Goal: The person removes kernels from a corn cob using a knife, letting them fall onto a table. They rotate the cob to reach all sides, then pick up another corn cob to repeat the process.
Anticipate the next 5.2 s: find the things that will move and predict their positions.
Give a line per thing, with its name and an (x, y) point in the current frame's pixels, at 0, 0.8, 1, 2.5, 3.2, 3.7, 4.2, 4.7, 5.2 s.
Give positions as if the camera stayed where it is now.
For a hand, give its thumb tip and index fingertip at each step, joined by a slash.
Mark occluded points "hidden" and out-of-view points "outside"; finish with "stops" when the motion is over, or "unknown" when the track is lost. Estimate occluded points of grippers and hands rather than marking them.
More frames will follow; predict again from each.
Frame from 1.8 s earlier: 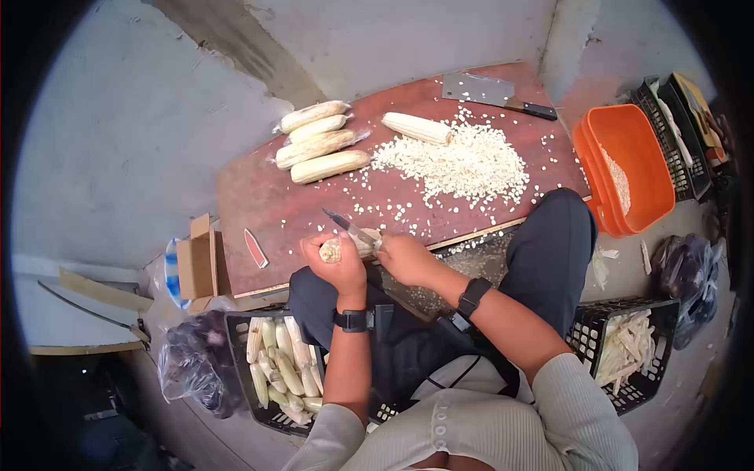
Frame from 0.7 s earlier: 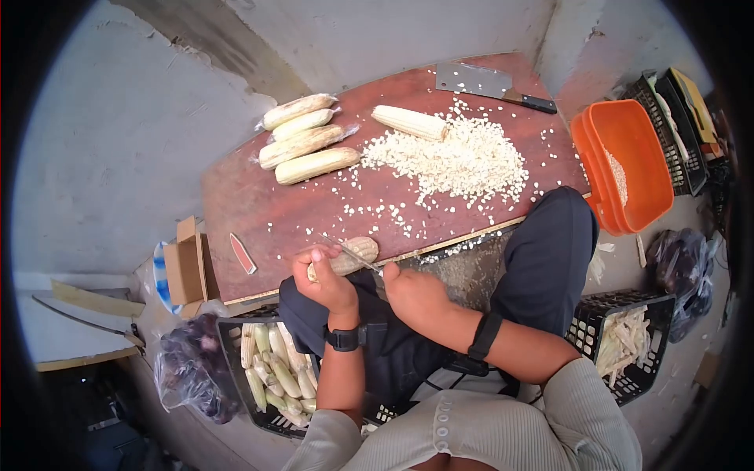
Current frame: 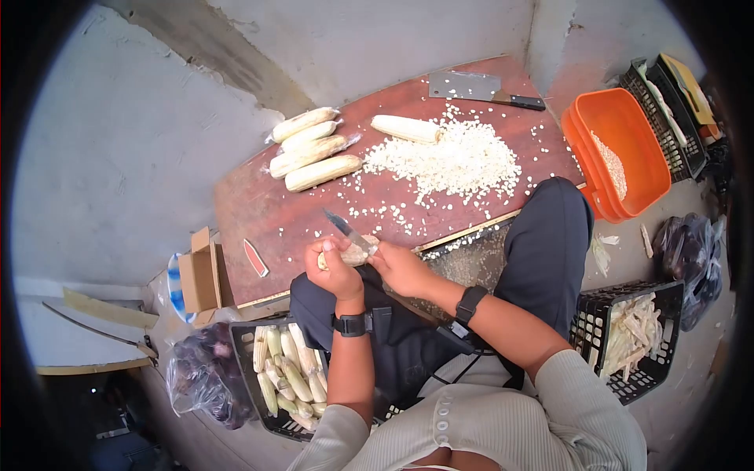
husked white corn cob: (350, 252) (333, 255) (332, 252) (345, 256) (345, 245) (345, 252) (327, 251) (325, 246) (324, 241)
small pointed knife: (364, 244) (377, 264) (375, 260) (372, 258) (368, 249) (378, 229) (385, 260) (386, 253) (371, 246)
left hand: (327, 242)/(335, 246) (299, 245)/(301, 250) (300, 242)/(301, 248) (326, 247)/(319, 248) (334, 241)/(327, 244) (328, 244)/(323, 248) (291, 246)/(290, 251) (295, 243)/(289, 246) (301, 236)/(292, 239)
right hand: (372, 256)/(381, 257) (390, 280)/(404, 275) (391, 274)/(404, 268) (388, 267)/(391, 261) (388, 260)/(391, 260) (380, 245)/(387, 246) (404, 274)/(408, 262) (413, 264)/(412, 255) (393, 252)/(393, 247)

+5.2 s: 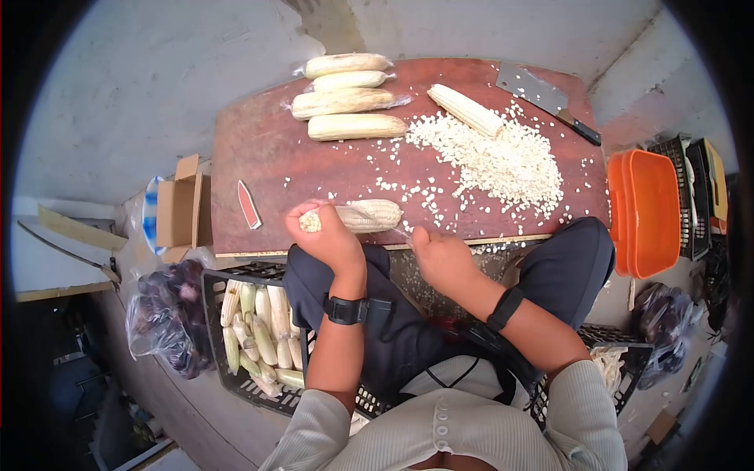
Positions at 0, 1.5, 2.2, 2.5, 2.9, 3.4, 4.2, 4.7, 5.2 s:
husked white corn cob: (352, 217) (375, 233) (384, 226) (382, 223) (384, 235) (370, 233) (376, 222) (372, 230) (368, 239)
small pointed knife: (399, 232) (423, 257) (408, 238) (394, 228) (394, 210) (422, 245) (398, 230) (398, 231) (411, 253)
left hand: (324, 204)/(311, 205) (355, 221)/(351, 224) (370, 225)/(368, 228) (367, 222)/(364, 224) (366, 225)/(369, 228) (334, 223)/(337, 222) (356, 208)/(351, 216) (343, 213)/(344, 217) (340, 223)/(340, 227)
right hand: (422, 246)/(425, 241) (436, 282)/(442, 264) (421, 258)/(428, 257) (410, 252)/(417, 249) (399, 225)/(403, 236) (433, 263)/(439, 254) (412, 248)/(421, 250) (402, 244)/(406, 259) (427, 270)/(431, 262)

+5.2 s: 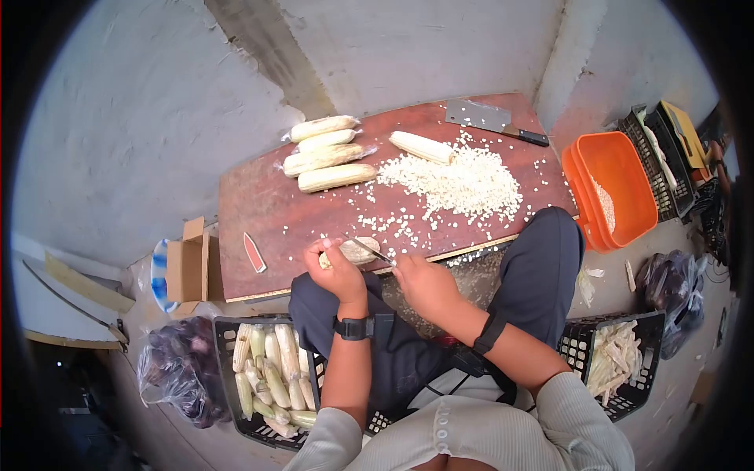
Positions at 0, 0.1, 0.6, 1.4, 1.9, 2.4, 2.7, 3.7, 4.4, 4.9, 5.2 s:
small pointed knife: (388, 260) (391, 265) (384, 259) (388, 230) (385, 252) (382, 251) (387, 253) (380, 237) (382, 251) (375, 241) (374, 240)
right hand: (404, 272)/(406, 266) (410, 284)/(407, 265) (405, 283)/(398, 258) (394, 237)/(392, 239) (393, 257)/(396, 262) (391, 256)/(399, 263) (396, 260)/(408, 265) (388, 238)/(388, 254) (390, 257)/(396, 264) (382, 247)/(391, 257) (377, 243)/(388, 259)

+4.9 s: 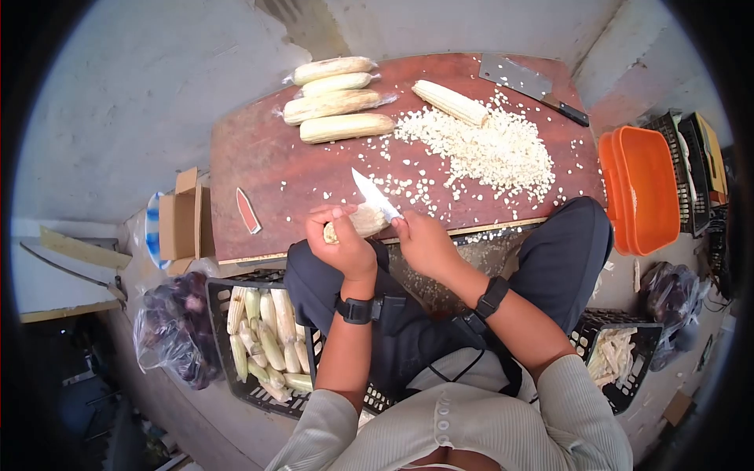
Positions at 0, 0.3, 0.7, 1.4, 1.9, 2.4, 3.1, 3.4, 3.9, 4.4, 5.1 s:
small pointed knife: (389, 211) (387, 209) (388, 217) (403, 226) (400, 221) (399, 222) (412, 224) (399, 229) (393, 227) (391, 225) (400, 232)
left hand: (334, 210)/(335, 214) (331, 211)/(334, 214) (329, 213)/(331, 216) (328, 215)/(328, 217) (350, 217)/(349, 220) (346, 217)/(344, 216) (317, 212)/(319, 216) (312, 212)/(316, 218) (319, 210)/(320, 214) (331, 210)/(329, 214) (326, 211)/(327, 215)
right hand: (397, 220)/(406, 231) (391, 214)/(402, 232) (396, 216)/(392, 238) (414, 235)/(425, 242) (408, 227)/(420, 238) (408, 222)/(415, 245) (423, 236)/(431, 241) (409, 243)/(416, 249) (402, 238)/(412, 246) (397, 231)/(399, 255) (413, 249)/(415, 236)

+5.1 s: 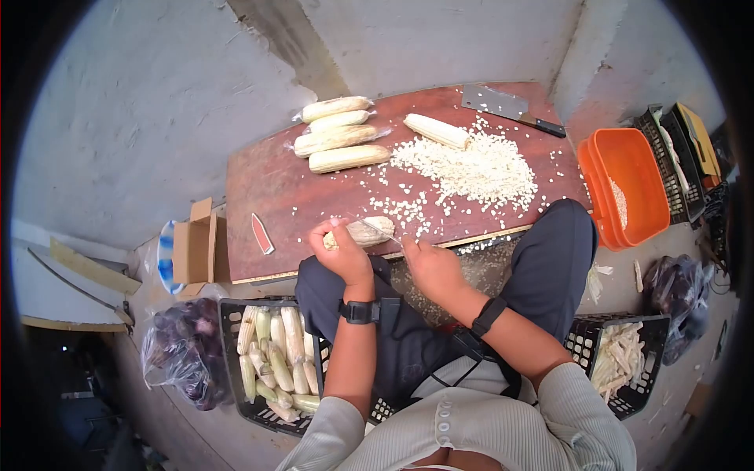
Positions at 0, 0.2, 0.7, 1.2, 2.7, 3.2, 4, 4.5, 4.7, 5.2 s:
husked white corn cob: (359, 233) (361, 233) (369, 231) (364, 230) (365, 231) (357, 238) (359, 233) (366, 228) (373, 226) (365, 231)
small pointed knife: (397, 241) (414, 222) (406, 238) (404, 233) (393, 227) (374, 229) (396, 248) (398, 244) (389, 231) (391, 216)
left hand: (333, 220)/(333, 225) (340, 220)/(336, 224) (352, 222)/(349, 225) (337, 221)/(342, 224) (348, 226)/(350, 225) (343, 225)/(345, 228) (338, 220)/(335, 225) (353, 222)/(347, 225) (365, 221)/(356, 224) (348, 223)/(341, 226)
right hand: (408, 256)/(410, 244) (419, 236)/(423, 228) (413, 250)/(418, 241) (414, 238)/(417, 253) (395, 230)/(402, 250) (381, 227)/(381, 244) (411, 266)/(412, 257) (414, 258)/(419, 257) (403, 246)/(408, 243) (396, 230)/(402, 231)

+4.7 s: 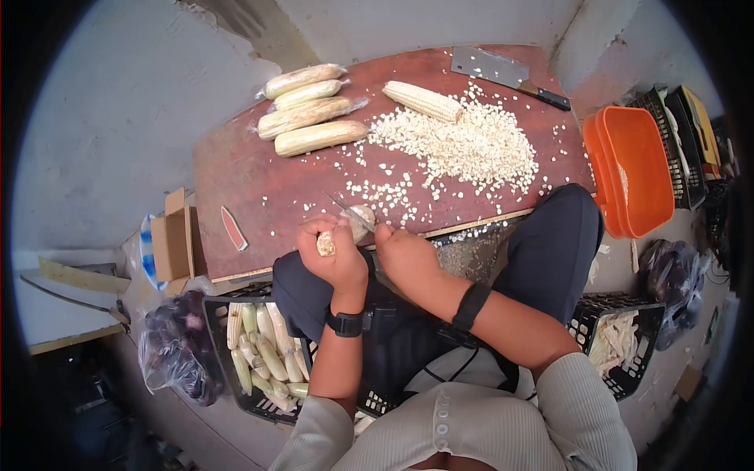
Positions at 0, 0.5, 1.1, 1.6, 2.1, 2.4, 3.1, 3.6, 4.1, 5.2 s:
husked white corn cob: (348, 230) (338, 236) (328, 240) (326, 228) (329, 238) (338, 244) (350, 241) (346, 239) (338, 242) (322, 220)
small pointed knife: (369, 226) (371, 207) (377, 249) (368, 233) (359, 219) (378, 216) (379, 242) (367, 218) (387, 218) (369, 226)
left hand: (338, 223)/(327, 229) (318, 227)/(309, 233) (290, 224)/(292, 236) (296, 210)/(289, 220) (302, 225)/(295, 234) (312, 230)/(302, 237) (335, 233)/(327, 237) (345, 230)/(334, 234) (309, 234)/(302, 238) (288, 208)/(277, 214)
right hand: (385, 243)/(391, 239) (377, 223)/(384, 223) (396, 265)/(400, 261) (391, 248)/(393, 243) (371, 234)/(379, 229) (382, 233)/(392, 233) (397, 261)/(402, 259) (378, 232)/(380, 227) (394, 232)/(401, 229) (390, 237)/(392, 234)

